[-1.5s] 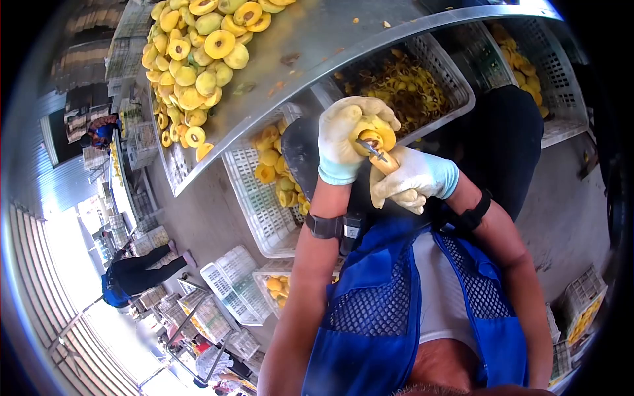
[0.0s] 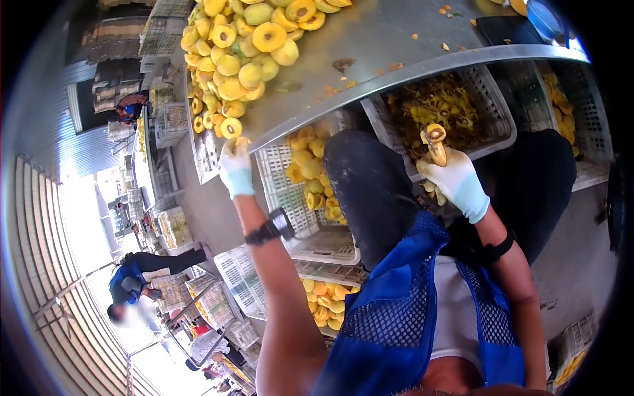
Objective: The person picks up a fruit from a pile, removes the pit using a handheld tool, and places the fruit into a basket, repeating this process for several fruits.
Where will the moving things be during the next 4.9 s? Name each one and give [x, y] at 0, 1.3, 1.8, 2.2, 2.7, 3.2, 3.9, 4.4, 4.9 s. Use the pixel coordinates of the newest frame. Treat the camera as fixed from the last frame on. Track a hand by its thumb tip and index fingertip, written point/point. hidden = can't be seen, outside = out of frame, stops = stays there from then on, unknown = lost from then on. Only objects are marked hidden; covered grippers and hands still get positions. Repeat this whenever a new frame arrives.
wooden-handled pitting tool: [437, 149] [441, 155] [436, 159] [432, 164] [429, 164] [433, 167] [433, 173] [434, 178] [434, 184]
yellow peach half: [237, 145] [434, 143] [450, 148] [446, 150] [447, 152] [446, 153] [450, 160] [451, 164] [454, 171]
left hand: [244, 139]/[234, 138] [385, 123]/[412, 120] [410, 134]/[416, 113] [440, 156]/[415, 117] [435, 154]/[412, 118] [434, 152]/[416, 121] [435, 156]/[423, 127] [434, 150]/[432, 137] [435, 160]/[445, 149]
right hand: [421, 166]/[427, 175] [426, 166]/[424, 167] [429, 173]/[424, 177] [426, 173]/[422, 182] [421, 189]/[421, 181] [426, 185]/[425, 195] [422, 194]/[423, 201] [425, 209]/[428, 218] [426, 215]/[426, 225]

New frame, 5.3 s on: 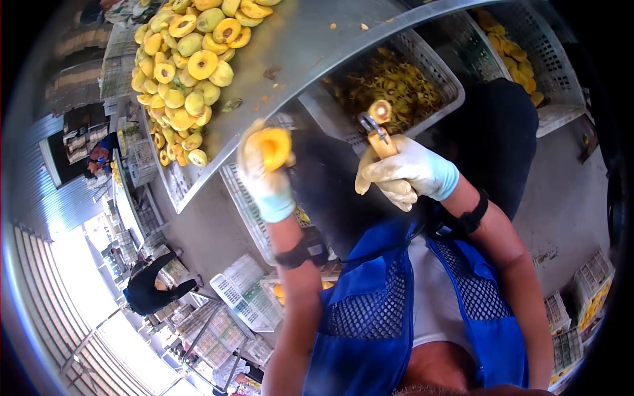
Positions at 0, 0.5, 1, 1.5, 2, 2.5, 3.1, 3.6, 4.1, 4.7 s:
wooden-handled pitting tool: [379, 140] [375, 125] [366, 111] [351, 151] [362, 155] [367, 156] [366, 174] [365, 173] [359, 173] [354, 174]
yellow peach half: hidden hidden [199, 107] [319, 131] [338, 138] [344, 137] [355, 150] [361, 150] [353, 148] [336, 137]
left hand: [250, 143]/[263, 125] [211, 123]/[189, 121] [198, 109]/[188, 98] [316, 151]/[295, 116] [351, 159]/[324, 118] [361, 148]/[332, 115] [362, 145]/[359, 135] [360, 133]/[363, 129] [332, 131]/[352, 129] [293, 123]/[324, 114]
right hand: [367, 172]/[368, 188] [355, 145]/[355, 156] [343, 129]/[346, 139] [340, 173]/[346, 173] [352, 183]/[359, 187] [356, 171]/[361, 182] [362, 207]/[369, 214] [358, 205]/[367, 214] [355, 204]/[362, 215] [349, 202]/[359, 206]

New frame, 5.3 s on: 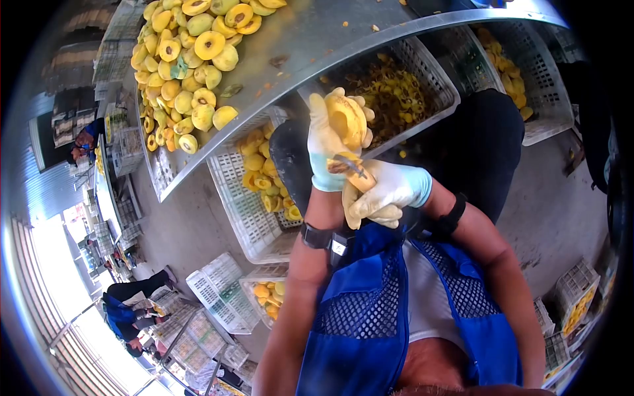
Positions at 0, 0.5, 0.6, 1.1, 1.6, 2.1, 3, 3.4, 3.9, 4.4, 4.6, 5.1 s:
wooden-handled pitting tool: [359, 175] [376, 126] [375, 127] [376, 123] [373, 128] [376, 132] [369, 139] [370, 148] [367, 157] [380, 126] [375, 126] [366, 126]
yellow peach half: [345, 121] [235, 160] hidden hidden hidden hidden hidden hidden hidden hidden hidden hidden
yellow peach half: [225, 117] [225, 117] [225, 117] [213, 107] [337, 117] [344, 117] [343, 123] [349, 126] [358, 131] [256, 150] hidden hidden
left hand: [304, 100]/[340, 91] [213, 142]/[202, 138] [219, 124]/[206, 123] [208, 109]/[203, 95] [329, 119]/[321, 86] [361, 126]/[335, 92] [365, 131]/[335, 99] [370, 139]/[365, 124] [357, 122]/[366, 113] [241, 142]/[241, 124] [205, 149]/[193, 146] [194, 138]/[176, 139]
right hand: [354, 210]/[358, 219] [356, 146]/[353, 162] [353, 147]/[349, 160] [355, 144]/[354, 148] [357, 143]/[361, 149] [362, 153]/[366, 165] [354, 152]/[358, 160] [362, 171]/[365, 176] [362, 187]/[370, 198] [364, 145]/[357, 164] [359, 145]/[349, 155] [348, 145]/[343, 148]

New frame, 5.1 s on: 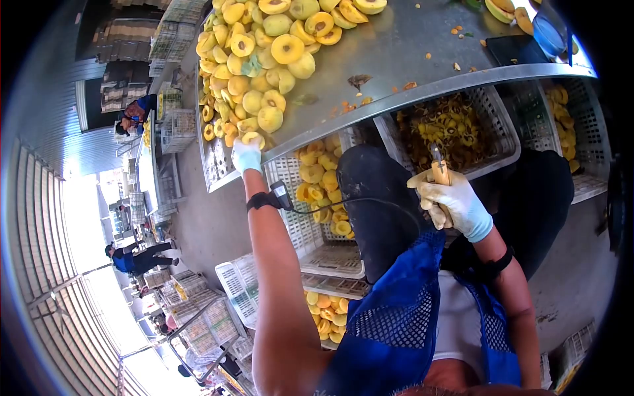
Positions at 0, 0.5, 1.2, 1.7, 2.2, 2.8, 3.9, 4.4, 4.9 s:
wooden-handled pitting tool: [440, 170] [423, 188] [437, 185] [441, 193] [433, 194] [434, 203] [440, 173] [432, 175] [427, 183]
yellow peach half: [253, 140] [365, 150] [422, 159] [423, 168] [421, 173] [432, 182] hidden hidden hidden
yellow peach half: [269, 119] [269, 119] [269, 119] [269, 119] [269, 119] [269, 119] [269, 119] [276, 115] [412, 162]
left hand: [257, 138]/[238, 135] [374, 158]/[356, 127] [427, 169]/[407, 139] [439, 181]/[422, 141] [437, 184]/[422, 146] [432, 163]/[438, 164] [282, 136]/[264, 129] [262, 121]/[265, 103] [389, 148]/[404, 134]
right hand: [421, 187]/[414, 186] [412, 206]/[412, 200] [421, 204]/[422, 205] [427, 218]/[429, 223] [421, 220]/[425, 225] [423, 232]/[424, 241] [422, 188]/[415, 200] [412, 191]/[413, 199] [414, 201]/[417, 203]

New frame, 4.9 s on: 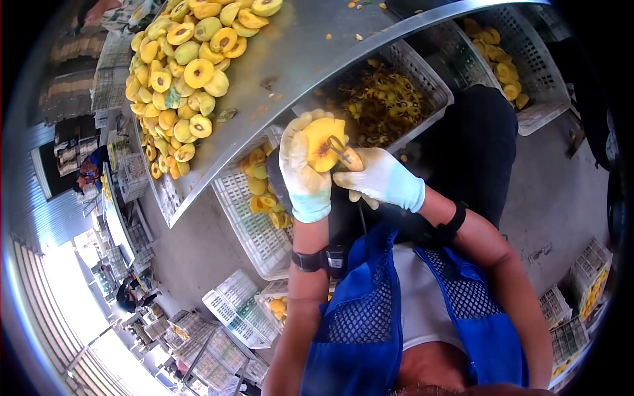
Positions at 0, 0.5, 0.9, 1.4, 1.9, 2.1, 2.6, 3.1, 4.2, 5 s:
wooden-handled pitting tool: [348, 157] [353, 166] [361, 154] [357, 138] [355, 137] [362, 126] [358, 149] [355, 156] [357, 166] [348, 177]
yellow peach half: [324, 143] [348, 143] [272, 157] hidden hidden hidden hidden hidden hidden hidden
yellow peach half: [203, 103] [203, 103] [203, 103] [201, 101] [243, 109] [331, 132] [331, 147] [332, 144] [335, 149] [342, 157]
left hand: [293, 136]/[307, 118] [334, 129]/[341, 114] [250, 157]/[252, 133] [216, 102]/[197, 108] [248, 125]/[228, 114] [321, 158]/[319, 130] [299, 134]/[315, 120] [308, 139]/[316, 119] [342, 148]/[329, 129] [311, 146]/[336, 138]
right hand: [338, 179]/[345, 180] [347, 194]/[352, 206] [351, 182]/[347, 200] [339, 159]/[335, 167] [336, 155]/[338, 163] [349, 129]/[346, 153] [342, 162]/[349, 157] [344, 171]/[348, 175] [353, 190]/[358, 195] [348, 205]/[353, 218]

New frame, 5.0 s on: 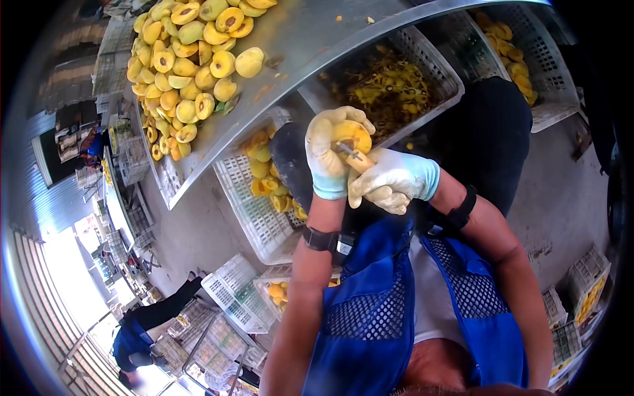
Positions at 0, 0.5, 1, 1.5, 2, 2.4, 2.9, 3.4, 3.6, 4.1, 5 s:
wooden-handled pitting tool: [357, 159] [355, 173] [366, 122] [374, 113] [365, 125] [372, 133] [370, 136] [373, 146] [373, 149] [367, 157] [368, 130]
yellow peach half: [250, 62] [250, 62] [250, 62] [241, 59] [333, 104] [345, 111] [344, 115] [348, 122] [347, 125] [356, 132] [251, 153]
left hand: [319, 125]/[345, 118] [309, 123]/[339, 115] [240, 109]/[226, 100] [251, 59]/[243, 49] [315, 104]/[317, 74] [368, 121]/[332, 85] [365, 121]/[327, 91] [364, 131]/[344, 100] [359, 130]/[337, 99] [354, 126]/[361, 110] [234, 136]/[218, 128]
right hand: [355, 188]/[359, 202] [354, 206]/[359, 218] [350, 140]/[343, 150] [355, 128]/[349, 134] [350, 143]/[355, 146] [359, 154]/[365, 161] [356, 148]/[359, 157] [366, 177]/[368, 182] [367, 182]/[369, 189] [367, 190]/[369, 199] [354, 152]/[352, 167]

